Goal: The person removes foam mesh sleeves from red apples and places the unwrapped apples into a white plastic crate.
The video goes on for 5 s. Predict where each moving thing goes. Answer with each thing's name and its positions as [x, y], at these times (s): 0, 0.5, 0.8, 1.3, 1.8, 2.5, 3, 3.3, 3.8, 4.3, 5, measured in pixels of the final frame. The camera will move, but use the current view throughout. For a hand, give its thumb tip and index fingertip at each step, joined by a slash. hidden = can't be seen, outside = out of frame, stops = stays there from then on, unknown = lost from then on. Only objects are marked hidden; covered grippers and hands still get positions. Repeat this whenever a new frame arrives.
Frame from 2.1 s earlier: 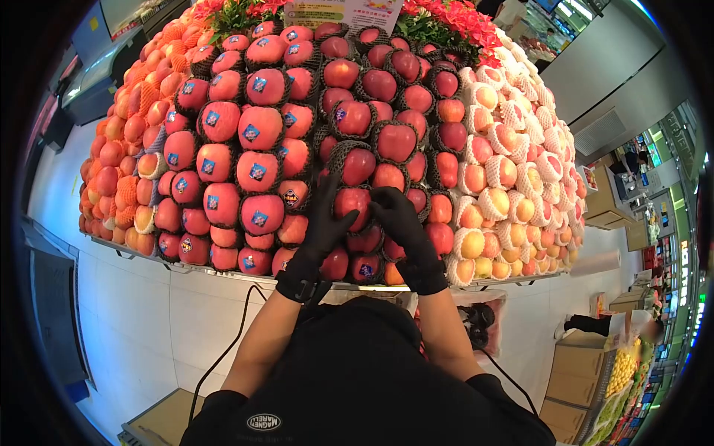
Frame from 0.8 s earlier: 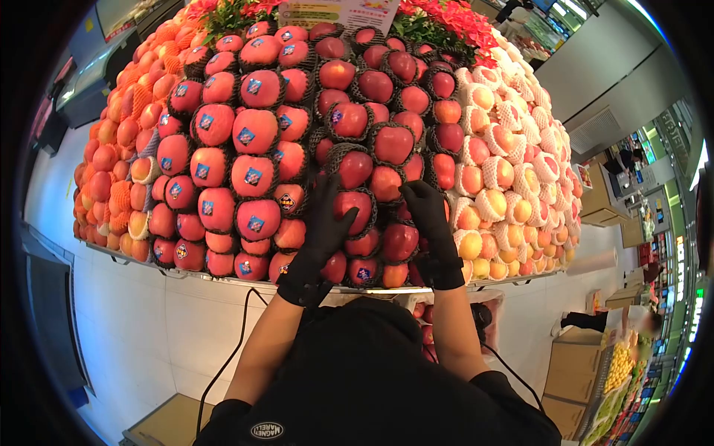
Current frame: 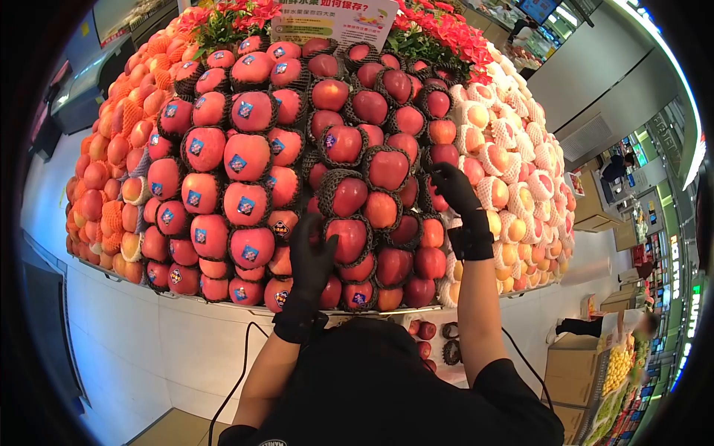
dark red apple: [396, 85] [396, 85] [391, 82] [408, 76] [379, 149] [338, 200] [330, 216] [327, 230] [327, 242] [314, 250] [314, 245]
black foam mesh sleeve: [383, 88] [383, 88] [382, 87] [396, 80] [363, 150] [320, 180] [316, 191] [315, 197] [310, 212] [311, 214] [342, 225]
left hand: [337, 240]/[320, 216] [341, 248]/[323, 221] [335, 252]/[319, 226] [333, 250]/[318, 229] [327, 213]/[315, 189] [325, 208]/[316, 182] [307, 222]/[307, 199] [300, 235]/[301, 212] [307, 253]/[307, 224] [299, 264]/[302, 233] [311, 263]/[301, 226]
right hand: [434, 177]/[430, 168] [400, 113]/[404, 74] [392, 103]/[391, 61] [399, 94]/[411, 59] [367, 176]/[390, 117] [342, 226]/[366, 177] [311, 240]/[347, 188] [308, 250]/[351, 198] [346, 248]/[357, 219] [349, 245]/[333, 231] [344, 247]/[351, 227]

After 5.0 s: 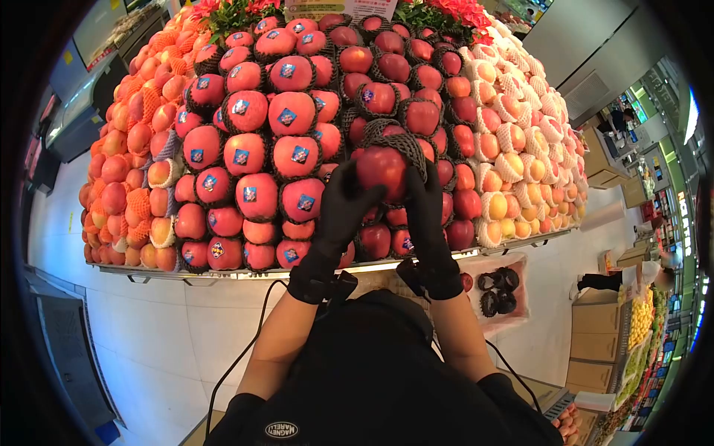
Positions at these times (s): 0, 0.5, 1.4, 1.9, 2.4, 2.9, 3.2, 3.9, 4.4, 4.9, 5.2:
dark red apple: [382, 172] [384, 178] [381, 182] [379, 181] [384, 182] [374, 167] [395, 179] [480, 225] [492, 252] [502, 264] [511, 272]
black foam mesh sleeve: [406, 151] [406, 145] [412, 149] [414, 154] [422, 167] [422, 184] [429, 203] [471, 233] [503, 269] [503, 298] [492, 301]
left hand: [381, 189]/[365, 159] [367, 192]/[361, 167] [402, 216]/[372, 154] [396, 214]/[370, 156] [405, 208]/[378, 158] [396, 186]/[367, 156] [422, 207]/[401, 170] [486, 252]/[474, 206] [491, 275]/[488, 243] [502, 284]/[499, 255] [511, 291]/[511, 259]
right hand: [411, 169]/[411, 155] [410, 171]/[398, 162] [414, 172]/[407, 158] [413, 179]/[402, 172] [417, 191]/[409, 176] [452, 186]/[432, 180] [467, 200]/[453, 197] [513, 239]/[503, 232] [529, 278]/[518, 283] [526, 299]/[522, 297] [514, 295]/[509, 296]

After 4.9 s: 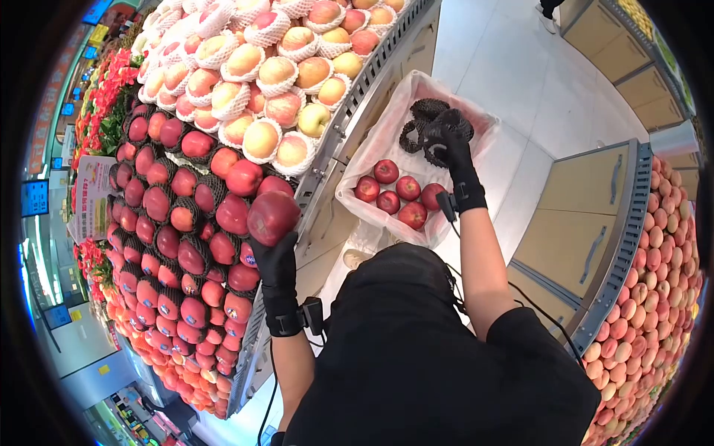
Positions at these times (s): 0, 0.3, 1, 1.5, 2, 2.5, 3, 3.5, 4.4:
dark red apple: [273, 217] [293, 208] [321, 213] [386, 175] [417, 167] [403, 153] [393, 148] stops
black foam mesh sleeve: [442, 136] [440, 147] stops
left hand: [294, 235]/[267, 211] [319, 221]/[282, 195] [346, 225]/[315, 202] [327, 229]/[307, 210] [309, 243]/[292, 227] [303, 251]/[290, 238] [290, 259]/[274, 248] [285, 258]/[272, 248] [284, 247]/[273, 234]
right hand: [443, 128]/[441, 127] [433, 135]/[430, 140] [327, 235]/[316, 196] [381, 191]/[387, 164] [408, 172]/[425, 154] [394, 159]/[407, 143] [380, 152]/[399, 140] [382, 156]/[398, 142] [406, 134]/[408, 127]

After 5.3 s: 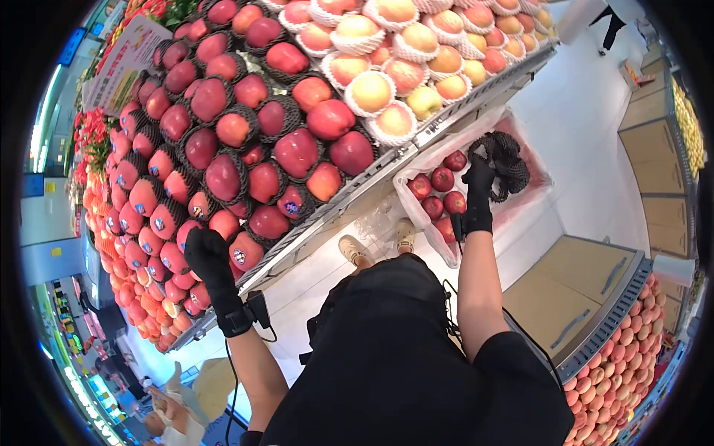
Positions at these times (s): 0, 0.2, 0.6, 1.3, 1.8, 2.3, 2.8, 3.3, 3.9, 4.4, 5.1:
large red apple: [210, 98] [210, 98] [210, 98] [210, 98] [210, 98] [210, 98] [210, 98] [207, 101] [210, 99] [221, 76] [185, 177]
black foam mesh sleeve: [195, 99] [195, 99] [195, 99] [195, 99] [195, 99] [195, 99] [195, 99] [194, 106] [202, 105] [210, 84] [169, 162]
left hand: [213, 234]/[212, 243] [198, 237]/[197, 246] [191, 256]/[194, 260] [181, 255]/[195, 262] [177, 266]/[187, 270] [178, 266]/[190, 272] [169, 261]/[185, 267] [170, 262]/[188, 267] [177, 269]/[190, 272] [167, 254]/[178, 256] [173, 205]/[162, 186]
right hand: [470, 164]/[470, 163] [454, 167]/[458, 163] [386, 144]/[382, 149] [309, 167]/[304, 172] [263, 164]/[270, 174] [255, 153]/[264, 163] [240, 129]/[247, 128] [196, 125]/[194, 82] [192, 123]/[193, 84] [189, 108]/[204, 72] [160, 187]/[163, 145]

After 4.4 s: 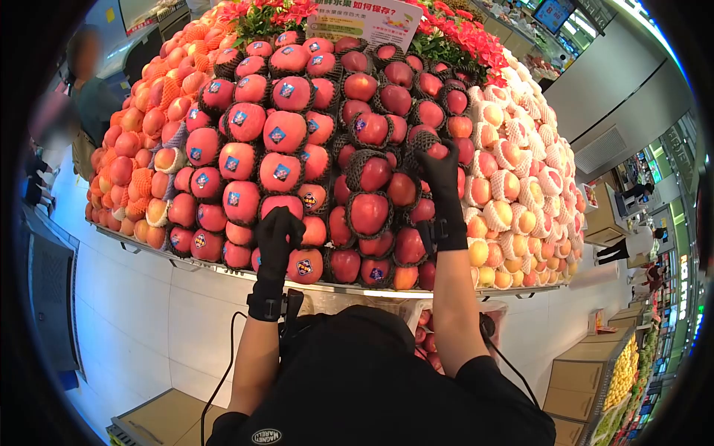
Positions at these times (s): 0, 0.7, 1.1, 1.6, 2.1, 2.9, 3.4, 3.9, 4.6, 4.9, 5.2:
large red apple: [435, 153] [371, 189] [370, 193] [383, 194] [384, 203] [387, 188] [373, 188] [361, 199] [354, 220] [351, 216] [356, 205]
black foam mesh sleeve: [422, 145] [370, 161] [368, 162] [377, 167] [384, 173] [369, 160] [377, 161] [377, 173] [377, 201] [382, 207] [395, 200]
left hand: [287, 213]/[294, 227] [370, 208]/[358, 173] [371, 217]/[354, 174] [372, 205]/[362, 177] [351, 182]/[351, 182] [361, 208]/[353, 182] [364, 216]/[350, 181] [369, 226]/[346, 180] [349, 251]/[334, 201] [332, 246]/[327, 197] [334, 229]/[332, 196]
right hand: [417, 152]/[438, 142] [390, 192]/[410, 165] [390, 205]/[398, 180] [385, 204]/[397, 178] [386, 219]/[400, 182] [403, 190]/[386, 184] [379, 190]/[387, 175] [383, 198]/[389, 184] [385, 218]/[382, 212] [368, 223]/[357, 210] [374, 223]/[377, 208]

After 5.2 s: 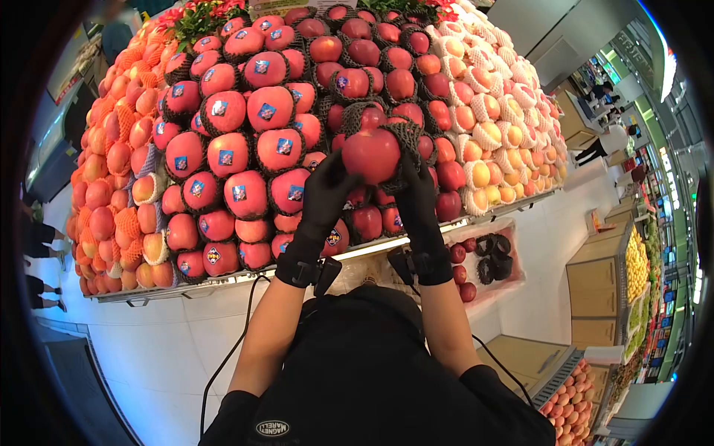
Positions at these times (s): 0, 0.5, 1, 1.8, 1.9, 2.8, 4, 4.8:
large red apple: [370, 155] [389, 176] [407, 175] [472, 200] [477, 198] [484, 226] [507, 255] [496, 273]
black foam mesh sleeve: [406, 139] [416, 159] [440, 165] [501, 207] [502, 212] [481, 278] [495, 271] [495, 271]
left hand: [365, 181]/[350, 151] [397, 209]/[373, 151] [424, 209]/[394, 149] [481, 223]/[470, 187] [488, 217]/[480, 188] [488, 245]/[481, 213] [505, 276]/[513, 241] [455, 266]/[453, 245]
right hand: [402, 162]/[397, 149] [411, 178]/[411, 162] [436, 180]/[437, 165] [518, 211]/[515, 204] [520, 216]/[517, 208] [485, 286]/[485, 287] [505, 267]/[503, 243] [493, 269]/[497, 269]

